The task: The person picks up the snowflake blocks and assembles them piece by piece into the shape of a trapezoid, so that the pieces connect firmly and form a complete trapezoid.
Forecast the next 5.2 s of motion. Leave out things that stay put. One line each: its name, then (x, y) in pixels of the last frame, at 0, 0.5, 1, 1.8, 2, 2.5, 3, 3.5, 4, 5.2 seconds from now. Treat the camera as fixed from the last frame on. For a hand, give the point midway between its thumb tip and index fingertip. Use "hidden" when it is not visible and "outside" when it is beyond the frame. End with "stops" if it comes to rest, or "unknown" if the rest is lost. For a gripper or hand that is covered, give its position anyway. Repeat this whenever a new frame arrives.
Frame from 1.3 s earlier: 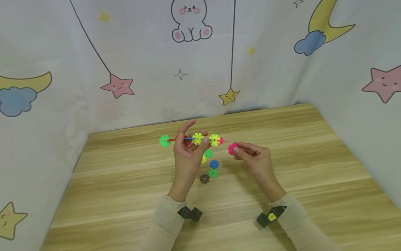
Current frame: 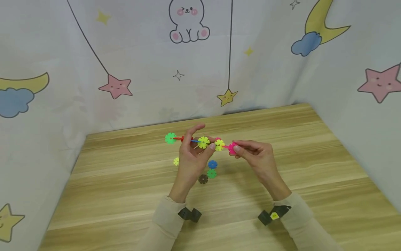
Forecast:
multicolored snowflake block chain: (204, 142) (206, 135) (215, 133) (196, 135) (191, 134) (186, 126) (190, 128) (187, 127) (192, 131) (212, 151)
pink snowflake block: (233, 149) (237, 144) (244, 140) (224, 138) (220, 136) (213, 127) (216, 130) (214, 129) (219, 136) hidden
green snowflake block: (212, 174) (212, 174) (212, 174) (212, 174) (212, 174) (212, 174) (212, 174) (216, 151) (214, 116) (195, 131)
left hand: (207, 135) (184, 125) (179, 124) (161, 131) (157, 131) (156, 125) (160, 125) (154, 128) (158, 131) (174, 146)
right hand: (231, 145) (233, 140) (240, 136) (223, 149) (220, 153) (207, 170) (204, 172) (210, 148) (211, 113) (194, 131)

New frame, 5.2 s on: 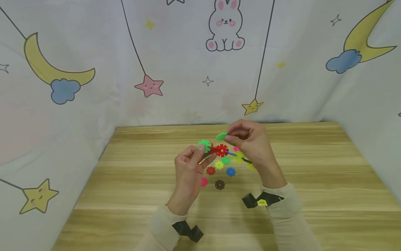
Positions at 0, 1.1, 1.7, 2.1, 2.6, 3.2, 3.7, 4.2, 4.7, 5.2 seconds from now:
multicolored snowflake block chain: (238, 158) (238, 167) (231, 168) (225, 166) (222, 169) (225, 168) (223, 162) (225, 160) (226, 161) (230, 164)
pink snowflake block: hidden hidden (253, 186) (251, 184) (249, 187) (251, 186) (252, 175) (252, 167) (254, 168) (254, 173)
green snowflake block: (222, 137) (216, 144) (210, 145) (203, 147) (198, 150) (202, 151) (198, 151) (198, 151) (200, 153) (202, 154)
pink snowflake block: (237, 149) (237, 149) (237, 149) (237, 149) (237, 149) (237, 149) (238, 142) (238, 135) (230, 139) (218, 145)
left hand: (201, 148) (206, 149) (200, 144) (192, 146) (189, 149) (191, 151) (188, 152) (189, 155) (191, 155) (196, 154)
right hand: (221, 136) (221, 146) (212, 146) (221, 136) (235, 142) (233, 146) (234, 140) (235, 133) (226, 135) (214, 141)

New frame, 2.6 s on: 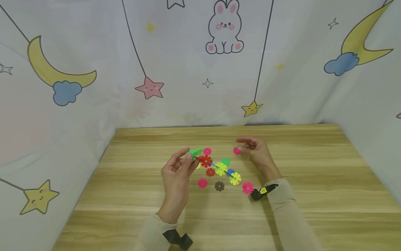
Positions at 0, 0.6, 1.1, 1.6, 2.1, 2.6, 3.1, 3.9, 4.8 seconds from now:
multicolored snowflake block chain: (221, 169) (224, 169) (223, 163) (224, 161) (226, 162) (229, 165) (230, 166) (231, 170) (227, 165)
pink snowflake block: (248, 188) (250, 187) (251, 176) (251, 167) (253, 169) (254, 174) hidden hidden (258, 177)
green snowflake block: (198, 151) (201, 152) (198, 152) (198, 152) (200, 154) (202, 155) (204, 156) (206, 160) (198, 154)
pink snowflake block: (237, 151) (237, 151) (237, 143) (237, 136) (228, 140) (216, 146) (212, 149) (212, 154) (203, 152)
left hand: (188, 150) (191, 152) (188, 153) (188, 156) (190, 156) (195, 155) (197, 156) (199, 158) (190, 154)
right hand: (234, 143) (233, 147) (234, 141) (234, 134) (225, 137) (214, 142) (209, 145) (207, 150) (230, 146)

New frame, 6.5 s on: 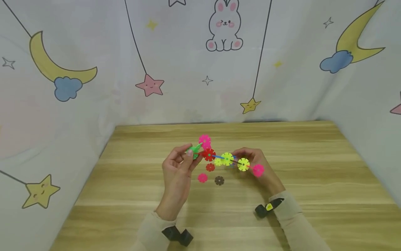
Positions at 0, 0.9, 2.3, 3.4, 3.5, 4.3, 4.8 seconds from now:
multicolored snowflake block chain: (227, 159) (232, 165) (234, 171) (228, 166) stops
pink snowflake block: (258, 170) (263, 180) (260, 187) (253, 181) stops
green snowflake block: (197, 147) (204, 150) (208, 154) (203, 152) stops
pink snowflake block: (205, 142) (210, 145) (215, 149) (210, 147) stops
blue snowflake block: (234, 159) (236, 134) (223, 144) (216, 142) stops
left hand: (190, 147) (196, 151) (200, 154) (195, 151) stops
right hand: (229, 158) (234, 134) (221, 144) (220, 138) (223, 137) (225, 142) (222, 148)

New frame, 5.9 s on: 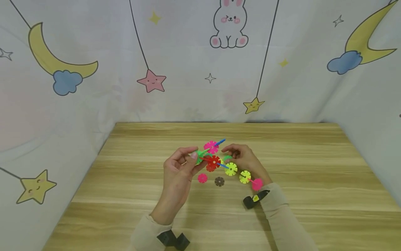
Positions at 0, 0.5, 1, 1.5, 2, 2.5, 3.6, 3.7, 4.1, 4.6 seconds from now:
green snowflake block: (227, 158) (228, 156) (232, 148) (234, 142) (233, 141) (232, 138) (230, 140) stops
right hand: (220, 156) (224, 153) (227, 145) (229, 139) (229, 137) (228, 135) (226, 137) stops

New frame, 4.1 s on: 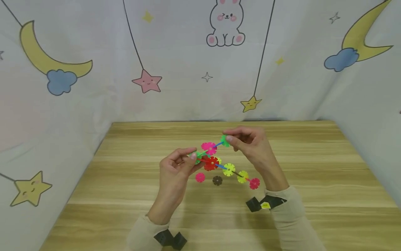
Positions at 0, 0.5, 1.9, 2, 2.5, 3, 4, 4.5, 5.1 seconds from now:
green snowflake block: (202, 153) (202, 153) (200, 150) (199, 150) (198, 150) (198, 149) (195, 148) stops
pink snowflake block: (210, 149) (210, 148) (207, 146) (206, 145) (206, 145) (206, 145) (203, 144) stops
blue snowflake block: (218, 144) (218, 144) (216, 141) (215, 140) (214, 139) (214, 140) (212, 138) (211, 138) (209, 137)
green snowflake block: (226, 141) (226, 141) (224, 136) (223, 136) (223, 135) (223, 135) (220, 133) stops
left hand: (195, 152) (195, 152) (191, 151) (190, 150) (188, 150) (189, 150) (186, 148) stops
right hand: (222, 137) (221, 137) (225, 131) (226, 130) (219, 141) (213, 149) (200, 150) (209, 140) (190, 140)

